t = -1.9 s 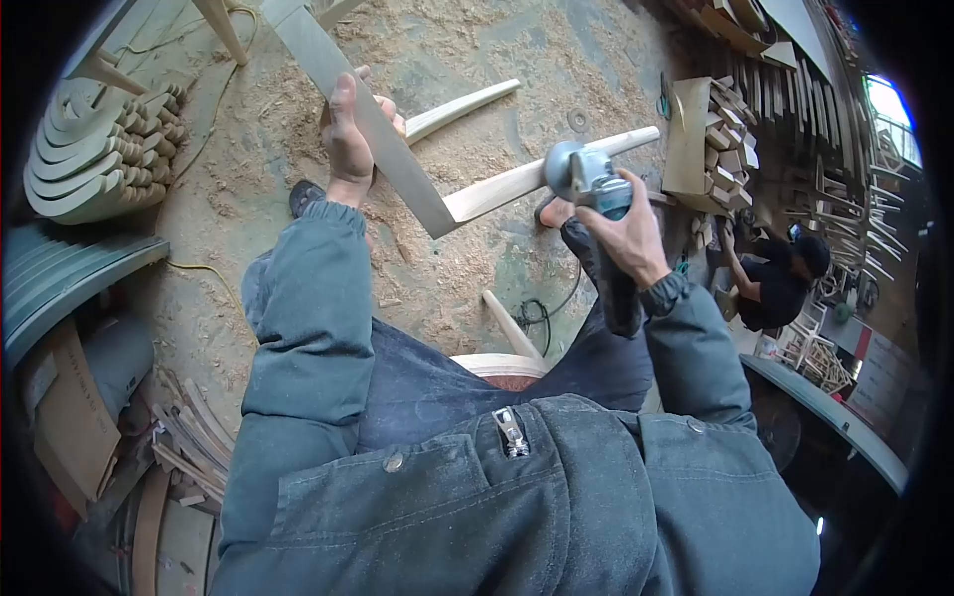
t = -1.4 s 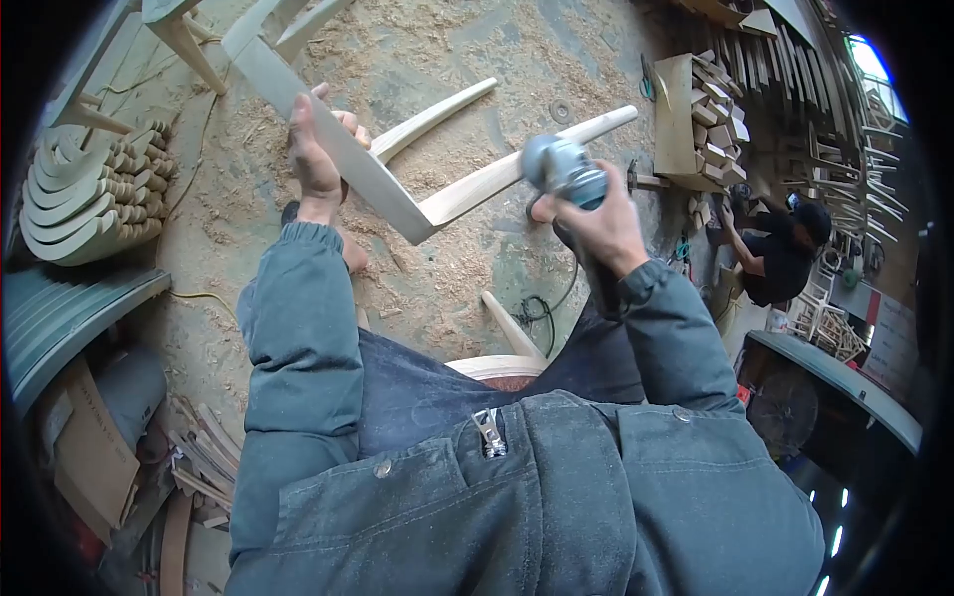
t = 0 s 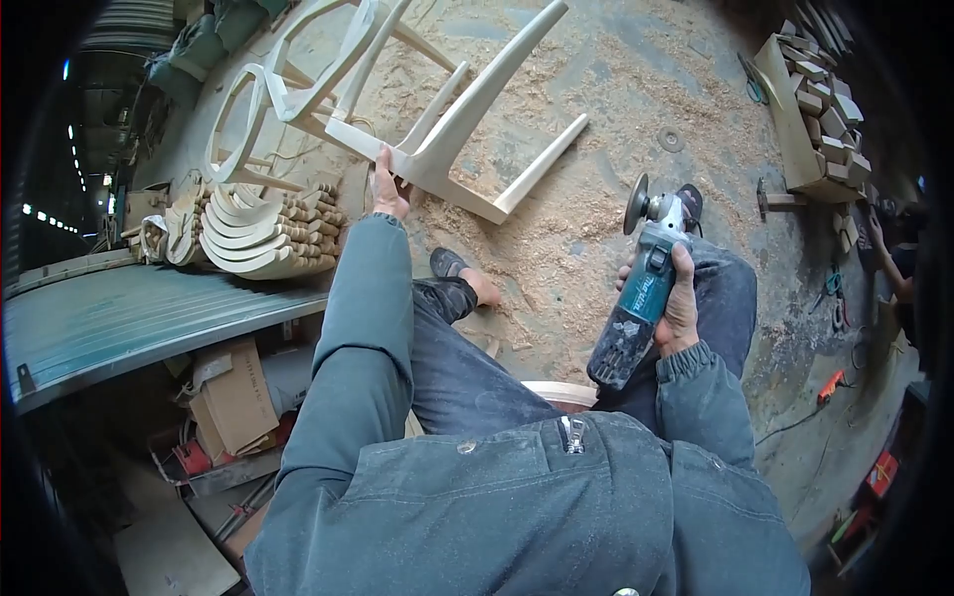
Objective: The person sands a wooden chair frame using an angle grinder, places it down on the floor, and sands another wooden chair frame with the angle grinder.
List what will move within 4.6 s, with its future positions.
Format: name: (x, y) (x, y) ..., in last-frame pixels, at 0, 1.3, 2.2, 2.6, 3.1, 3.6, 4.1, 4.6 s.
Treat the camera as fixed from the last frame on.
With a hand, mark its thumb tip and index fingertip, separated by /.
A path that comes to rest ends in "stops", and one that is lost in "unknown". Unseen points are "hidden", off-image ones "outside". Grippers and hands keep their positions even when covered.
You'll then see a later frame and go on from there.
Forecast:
wooden chair frame: (428, 161) (417, 218) (422, 211) (421, 213) (419, 208) (405, 197) (438, 211) (439, 166)
teal angle grinder: (644, 291) (502, 253) (529, 223) (600, 186) (584, 161) (503, 216) (606, 188) (670, 218)
left hand: (379, 145)/(390, 146) (432, 227)/(434, 215) (437, 224)/(436, 212) (439, 224)/(437, 211) (438, 222)/(436, 208) (414, 200)/(418, 192) (409, 197)/(414, 189) (380, 150)/(399, 150)
right hand: (681, 243)/(638, 252) (475, 275)/(512, 212) (504, 247)/(539, 185) (558, 182)/(604, 133) (549, 180)/(578, 126) (488, 246)/(508, 185) (584, 159)/(618, 136) (696, 170)/(661, 179)

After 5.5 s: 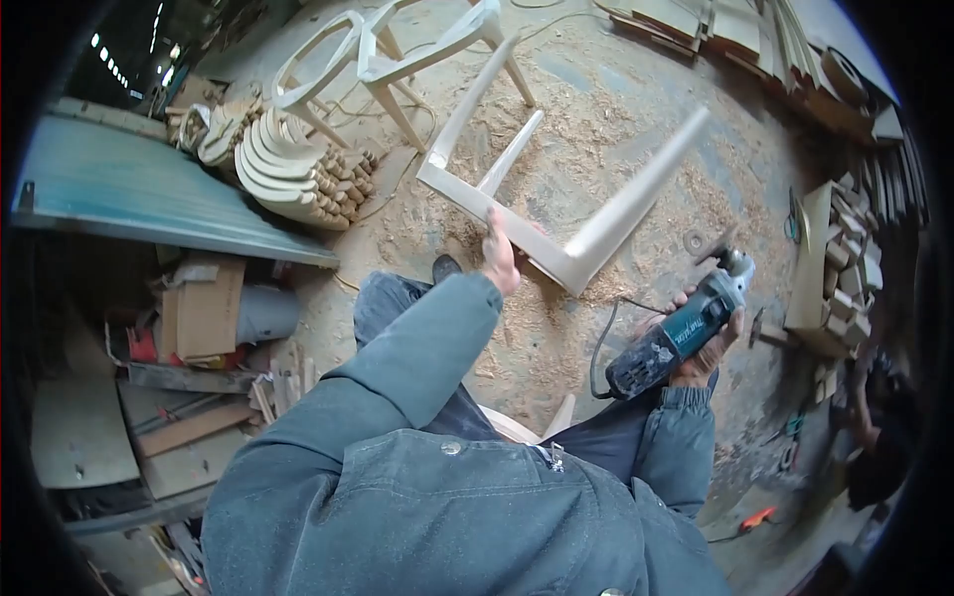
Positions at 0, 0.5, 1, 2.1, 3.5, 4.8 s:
wooden chair frame: (529, 238) (537, 264) (504, 317) (463, 243) (462, 234) (461, 233)
teal angle grinder: (689, 325) (727, 366) (754, 398) (514, 129) (485, 169) (492, 173)
left hand: (486, 209)/(526, 218) (486, 203)/(523, 220) (433, 208)/(462, 232) (441, 180)/(447, 192) stops
right hand: (744, 309)/(705, 280) (781, 380)/(757, 333) (802, 418)/(785, 371) (503, 147)/(514, 108) (483, 189)/(485, 152) (491, 194)/(491, 155)

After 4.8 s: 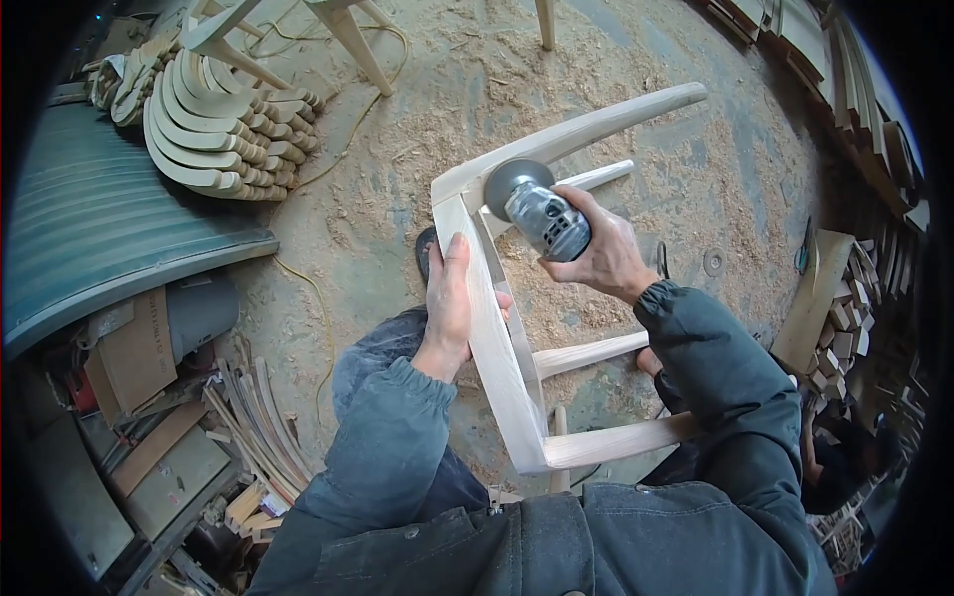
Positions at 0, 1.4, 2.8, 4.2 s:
right hand: (547, 266)/(554, 191) (540, 250)/(559, 173) (528, 247)/(553, 172) (550, 260)/(567, 189)

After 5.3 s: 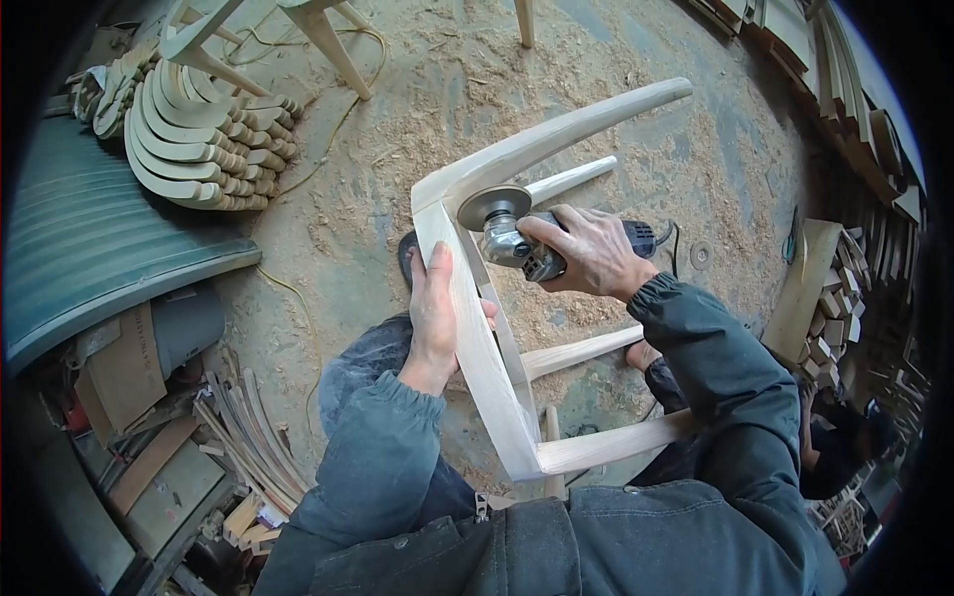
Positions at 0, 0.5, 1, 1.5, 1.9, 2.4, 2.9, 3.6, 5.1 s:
teal angle grinder: (549, 246) (573, 235) (548, 234) (562, 226) (569, 207) (583, 204) (516, 191) (539, 185) (544, 227)
left hand: (436, 244)/(448, 251) (438, 243)/(448, 252) (436, 247)/(440, 247) (439, 245)/(442, 247) (437, 242)/(449, 250) (435, 245)/(437, 242) (444, 246)/(436, 232) (434, 246)/(432, 235) (438, 232)/(477, 249)
right hand: (545, 274)/(522, 225) (574, 263)/(556, 212) (553, 268)/(517, 224) (561, 257)/(536, 215) (565, 237)/(536, 210) (564, 239)/(587, 156) (489, 228)/(519, 146) (514, 217)/(544, 143) (524, 264)/(550, 187)

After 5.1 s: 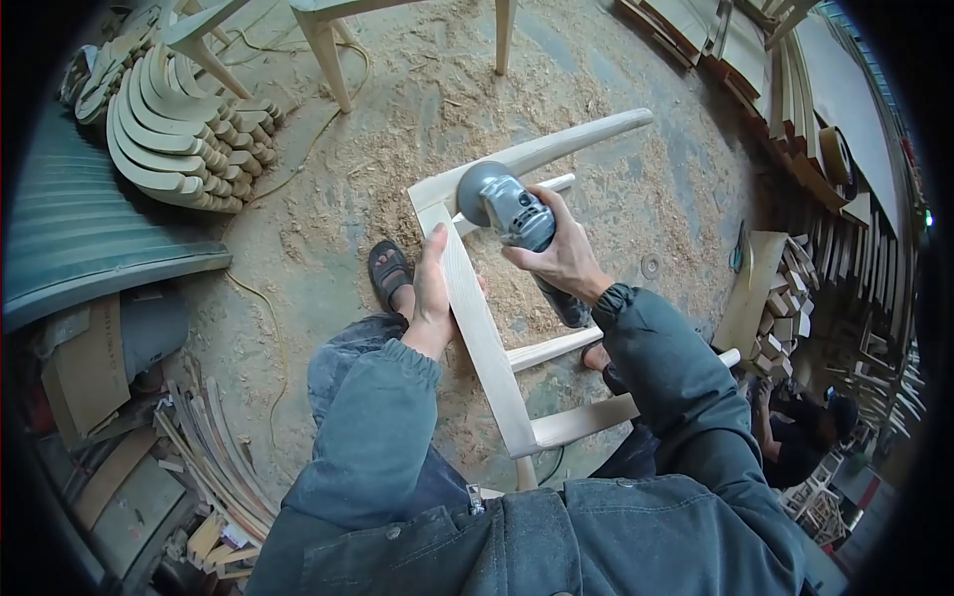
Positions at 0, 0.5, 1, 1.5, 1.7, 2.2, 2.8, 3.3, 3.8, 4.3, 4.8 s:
wooden chair frame: (477, 325) (478, 322) (477, 321) (484, 334) (488, 358) (516, 389) (488, 261) (486, 330) (488, 327) (488, 316) (484, 311)
teal angle grinder: (525, 223) (559, 217) (562, 205) (741, 221) (837, 301) (801, 426) (725, 487) (612, 479) (614, 483) (597, 439) (540, 429)
left hand: (437, 223)/(463, 244) (435, 224)/(463, 247) (437, 227)/(463, 250) (436, 225)/(468, 260) (433, 227)/(463, 257) (489, 267)/(508, 288) (492, 326)/(492, 303) (442, 284)/(473, 278) (448, 245)/(476, 251) (436, 239)/(463, 248) (442, 248)/(473, 257)
right hand: (509, 252)/(529, 192) (539, 234)/(571, 185) (545, 220)/(575, 170) (727, 219)/(764, 195) (817, 303)/(852, 294) (794, 427)/(815, 422) (769, 501)/(759, 460) (667, 466)/(639, 436) (658, 477)/(637, 442) (584, 449)/(628, 407) (514, 443)/(562, 400)

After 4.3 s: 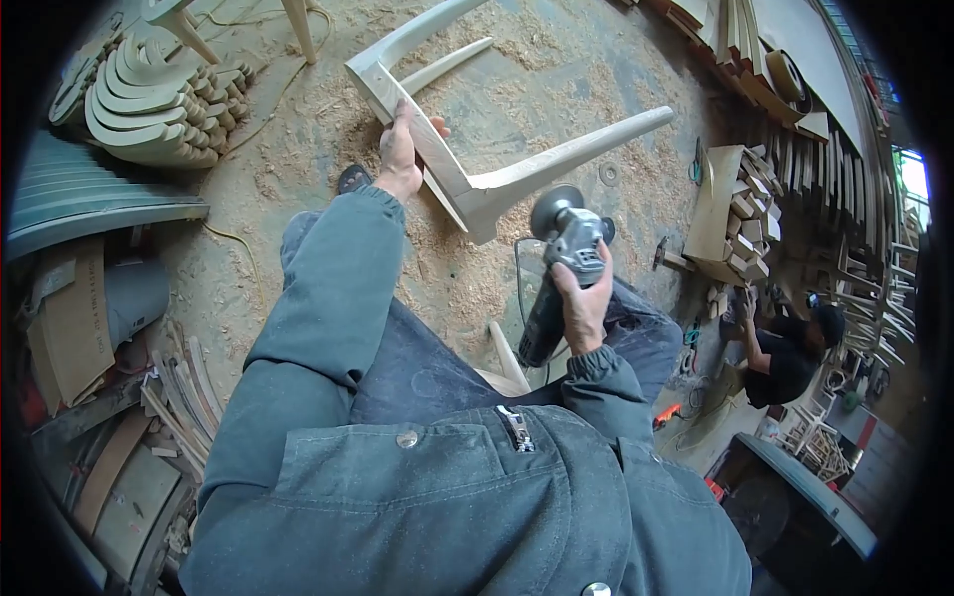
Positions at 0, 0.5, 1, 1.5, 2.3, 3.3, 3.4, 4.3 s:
wooden chair frame: (447, 167) (443, 159) (466, 140) (553, 152) (516, 136) (526, 140) (517, 134) (512, 135)
teal angle grinder: (569, 265) (510, 259) (568, 265) (598, 271) (572, 196) (600, 215) (578, 192) (576, 197)
left hand: (398, 99)/(421, 113) (403, 103)/(430, 118) (408, 93)/(448, 107) (530, 120)/(558, 144) (470, 92)/(498, 121) stops
right hand: (556, 267)/(594, 237) (486, 275)/(527, 230) (561, 261)/(595, 246) (608, 256)/(623, 258) (551, 203)/(594, 185) (582, 216)/(620, 209) (558, 200)/(599, 181) (559, 203)/(597, 190)

